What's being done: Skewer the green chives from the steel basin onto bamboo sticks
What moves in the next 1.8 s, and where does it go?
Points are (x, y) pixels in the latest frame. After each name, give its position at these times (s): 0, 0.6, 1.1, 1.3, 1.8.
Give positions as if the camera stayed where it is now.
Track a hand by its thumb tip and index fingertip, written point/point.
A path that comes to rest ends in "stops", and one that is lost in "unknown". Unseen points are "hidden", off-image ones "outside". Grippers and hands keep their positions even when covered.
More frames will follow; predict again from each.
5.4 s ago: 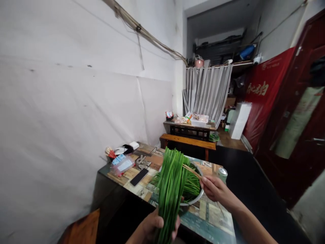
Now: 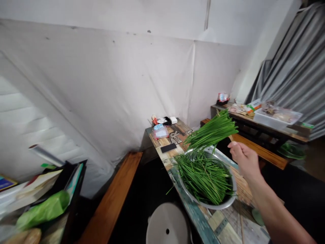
skewered bunch of green chives: hidden (122, 196) (146, 230) (158, 214) (156, 161)

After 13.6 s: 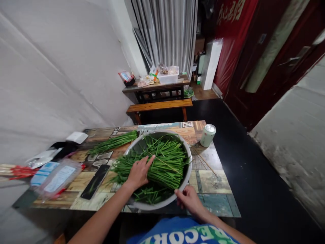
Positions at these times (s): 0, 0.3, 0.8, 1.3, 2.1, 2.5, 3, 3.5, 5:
bamboo skewer: hidden hidden (161, 149) (165, 150) (198, 193) (195, 188) (173, 165) (175, 167) (173, 164)
left hand: (151, 177)/(155, 157) (147, 185)/(153, 162) (141, 194)/(147, 186) (152, 185)/(157, 182) (168, 166)/(169, 166) (166, 159)/(166, 158) (165, 154)/(167, 151) (165, 154)/(169, 151) (172, 169)/(173, 176)
right hand: (174, 187)/(178, 198) (182, 194)/(188, 205) (164, 158)/(167, 157) (177, 153)/(177, 154) (200, 196)/(197, 189) (197, 197)/(194, 189) (180, 187)/(178, 178) (182, 183)/(180, 173) (178, 180)/(177, 176)

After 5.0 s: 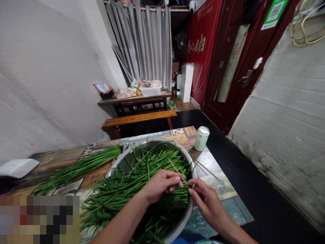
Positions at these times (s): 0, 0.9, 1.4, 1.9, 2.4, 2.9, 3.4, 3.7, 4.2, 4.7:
bamboo skewer: (179, 173) (187, 181) (186, 180) (186, 180) (190, 181) (187, 178) (186, 179) (187, 179) (187, 177) (185, 170)
left hand: (181, 178)/(183, 188) (173, 173)/(174, 174) (175, 163)/(176, 167) (173, 164)/(175, 165) (177, 189)/(178, 188) (175, 164)/(175, 162) (176, 166)/(176, 164) (175, 167)/(176, 165) (181, 175)/(184, 173) (187, 183)/(191, 182)
right hand: (190, 191)/(186, 187) (198, 196)/(199, 203) (197, 197)/(198, 204) (197, 196)/(198, 202) (201, 198)/(203, 205) (199, 197)/(200, 203) (197, 196)/(199, 203) (198, 196)/(198, 202) (197, 189)/(197, 196) (195, 184)/(195, 190)

